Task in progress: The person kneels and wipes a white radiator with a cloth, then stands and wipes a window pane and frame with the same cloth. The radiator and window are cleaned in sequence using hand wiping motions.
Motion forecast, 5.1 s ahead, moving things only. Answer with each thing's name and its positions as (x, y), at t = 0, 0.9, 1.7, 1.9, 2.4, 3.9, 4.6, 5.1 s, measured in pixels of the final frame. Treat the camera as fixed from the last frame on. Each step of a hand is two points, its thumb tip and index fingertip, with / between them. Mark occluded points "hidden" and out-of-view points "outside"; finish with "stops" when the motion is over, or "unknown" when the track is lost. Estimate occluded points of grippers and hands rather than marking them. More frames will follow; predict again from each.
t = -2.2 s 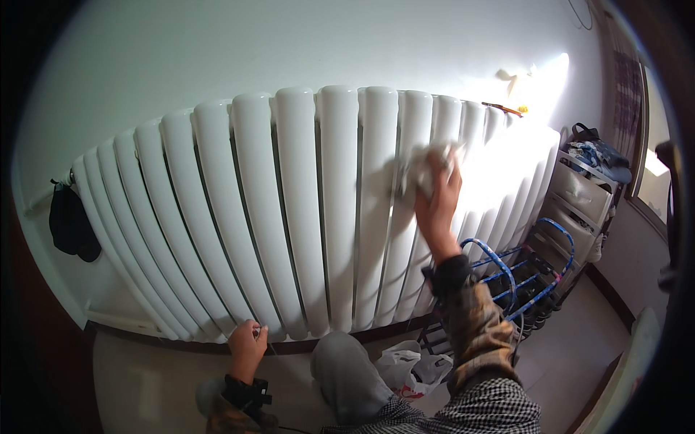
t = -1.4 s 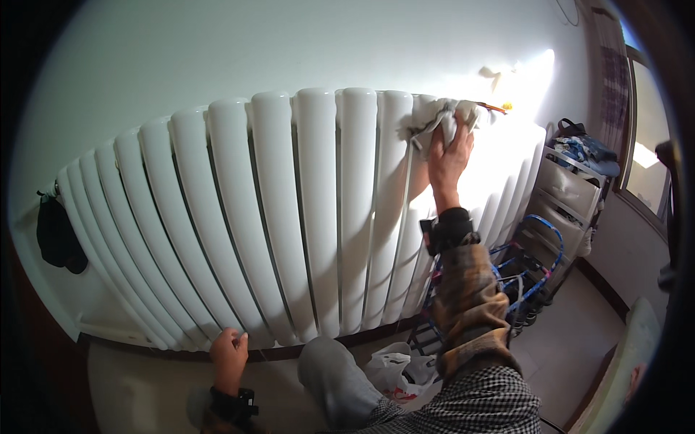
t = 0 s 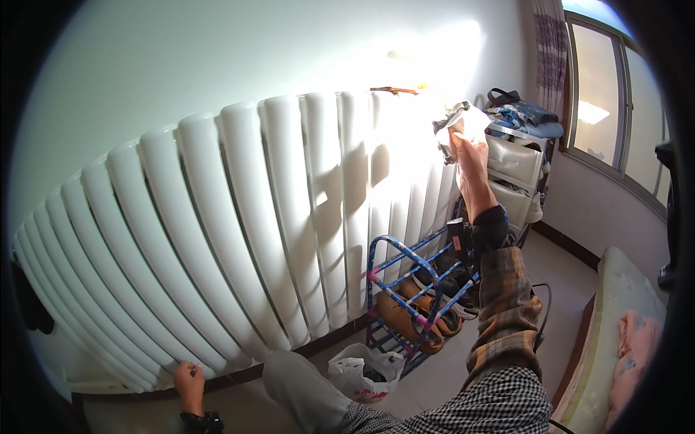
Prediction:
white cleaning cloth: (460, 127) (442, 153) (397, 212) (420, 204) (413, 222) (317, 320) (311, 337) (347, 322)
left hand: (199, 367)/(194, 370) (151, 393)/(149, 398) (162, 391)/(160, 398) (163, 390)/(162, 398) (167, 389)/(165, 396) (184, 392)/(182, 394) stops
right hand: (451, 132)/(451, 128) (438, 159)/(446, 148) (401, 221)/(402, 206) (417, 213)/(420, 201) (412, 223)/(413, 210) (317, 320)/(323, 307) (311, 335)/(311, 323) (346, 320)/(354, 308)

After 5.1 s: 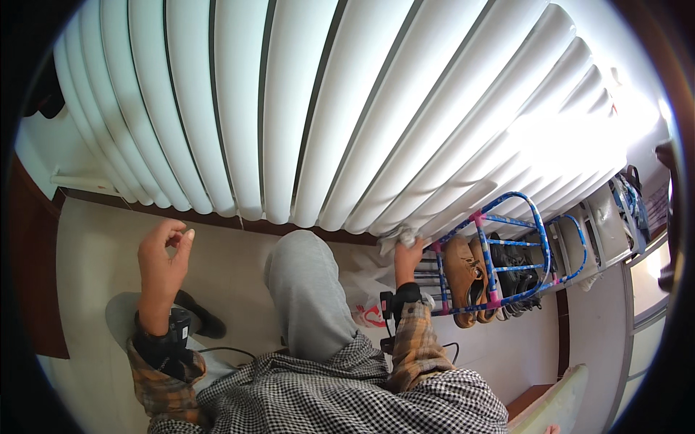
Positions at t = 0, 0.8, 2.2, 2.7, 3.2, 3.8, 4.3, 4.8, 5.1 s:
white cleaning cloth: (402, 238) (369, 216) (337, 124) (291, 165) (237, 155) (241, 117) (243, 47) (204, 88) (245, 160)
left hand: (189, 232)/(182, 230) (184, 237)/(174, 233) (181, 240)/(171, 236) (214, 222)/(201, 213) (246, 184)/(234, 135) (245, 134)/(254, 107) (247, 85)/(241, 48) (216, 116)/(199, 91) (245, 179)/(251, 153)
right hand: (403, 235)/(418, 229) (370, 220)/(381, 207) (333, 153)/(330, 132) (308, 180)/(293, 153) (238, 197)/(251, 119) (284, 175)/(283, 170) (307, 146)/(304, 142) (312, 146)/(311, 142) (321, 147)/(323, 140)

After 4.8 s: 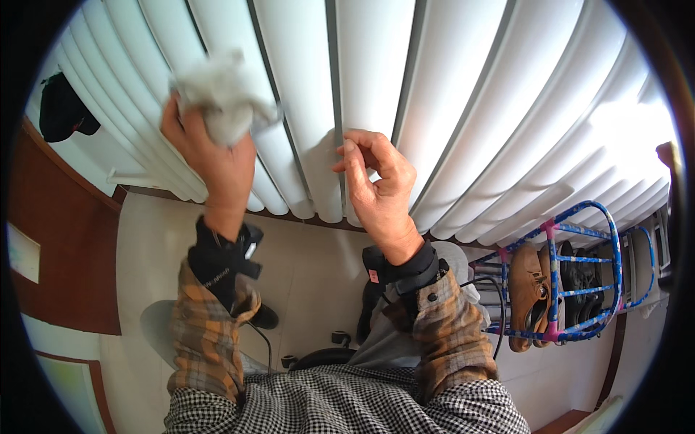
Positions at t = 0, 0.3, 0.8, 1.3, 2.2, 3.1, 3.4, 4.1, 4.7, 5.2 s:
white cleaning cloth: (223, 95) (285, 162) (198, 10) (165, 28) (226, 169) (174, 129) (124, 49) (118, 66) (104, 74) (115, 117)
left hand: (244, 121)/(215, 100) (288, 182)/(289, 155) (217, 45)/(188, 6) (181, 62)/(148, 30) (230, 174)/(207, 152) (182, 149)/(155, 120) (135, 77)/(112, 47) (130, 97)/(104, 73) (119, 98)/(89, 82) (133, 133)/(101, 116)
right hand: (350, 146)/(348, 141) (359, 148)/(360, 140) (359, 146)/(360, 140) (362, 142)/(359, 138) (387, 130)/(376, 125) (373, 144)/(367, 142) (365, 151)/(362, 150) (369, 154)/(366, 152) (375, 155)/(370, 154) (381, 157)/(377, 153)

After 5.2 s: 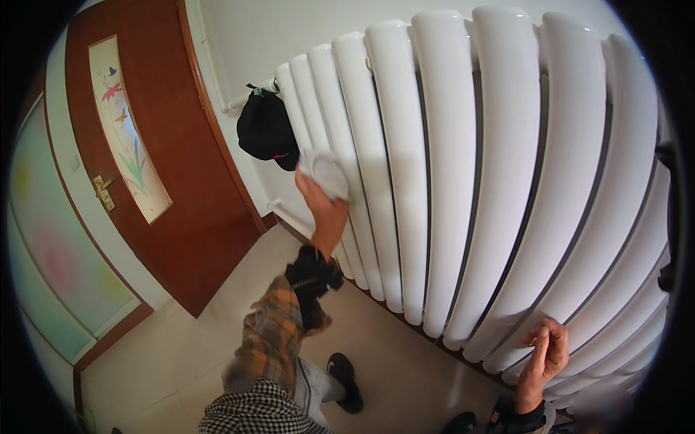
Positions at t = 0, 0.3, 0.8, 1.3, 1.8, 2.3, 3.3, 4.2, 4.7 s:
white cleaning cloth: (325, 175) (336, 212) (324, 197) (354, 220) (371, 246) (382, 269) (437, 278) (450, 341) (485, 285)
left hand: (336, 199)/(312, 166) (350, 227)/(330, 200) (339, 215)/(315, 189) (362, 244)/(342, 216) (382, 263)/(370, 240) (402, 278)/(382, 252) (455, 297)/(434, 261) (454, 352)/(444, 324) (487, 302)/(488, 277)
right hand: (545, 329)/(543, 324) (547, 330)/(544, 324) (547, 332)/(545, 324) (549, 329)/(548, 322) (546, 326)/(543, 321) (541, 325)/(540, 321) (532, 328)/(535, 323) (530, 332)/(532, 327) (538, 328)/(540, 326)

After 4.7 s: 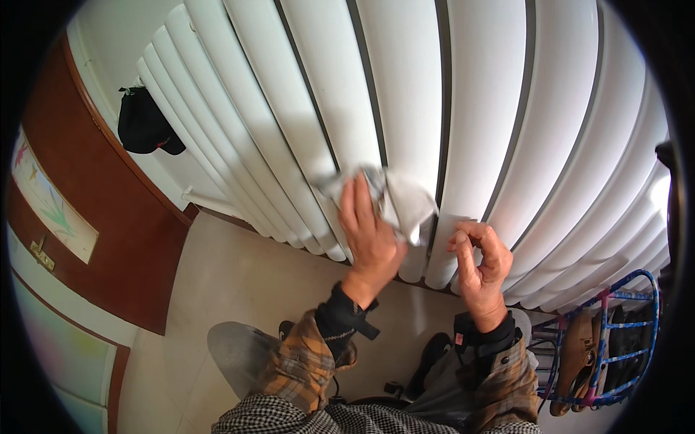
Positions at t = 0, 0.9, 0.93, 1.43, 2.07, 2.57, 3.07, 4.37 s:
white cleaning cloth: (386, 202) (422, 281) (422, 288) (486, 153) (402, 260) (409, 286) (369, 265) (318, 264)
left hand: (396, 219)/(384, 193) (417, 290)/(426, 276) (417, 292)/(426, 277) (480, 183)/(494, 137) (402, 277)/(408, 253) (401, 297)/(401, 276) (382, 266)/(354, 257) (322, 265)/(308, 258)
right hand: (460, 234)/(460, 231) (517, 229)/(520, 219) (517, 230)/(519, 219) (562, 261)/(558, 218) (534, 241)/(543, 220) (521, 235)/(526, 214) (521, 232)/(523, 211) (500, 225)/(508, 200)

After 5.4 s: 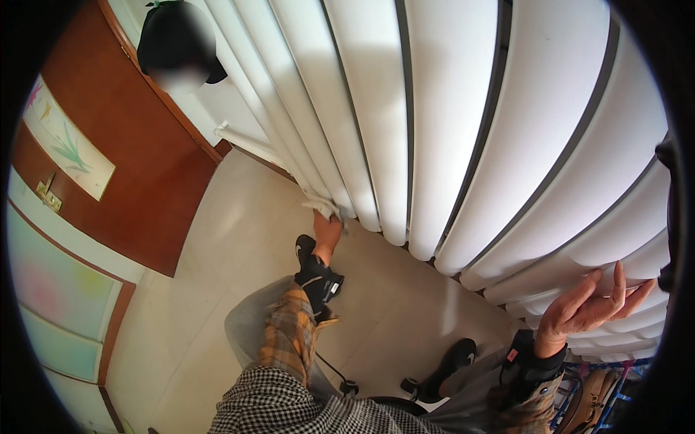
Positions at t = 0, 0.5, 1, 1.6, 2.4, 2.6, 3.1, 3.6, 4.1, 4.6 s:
white cleaning cloth: (324, 208) (297, 186) (416, 259) (427, 263) (511, 310) (510, 318) (539, 326) (590, 319) (540, 344) (574, 341)
left hand: (329, 214)/(314, 199) (310, 192)/(294, 175) (436, 273)/(430, 255) (448, 268)/(432, 249) (501, 313)/(523, 305) (493, 326)/(514, 308) (517, 324)/(540, 318) (573, 323)/(595, 314) (519, 341)/(543, 329) (549, 346)/(572, 332)
right hand: (604, 273)/(620, 257) (602, 281)/(623, 263) (594, 267)/(612, 253) (575, 276)/(585, 266) (634, 312)/(643, 296) (631, 309)/(640, 297) (642, 330)/(650, 317) unknown

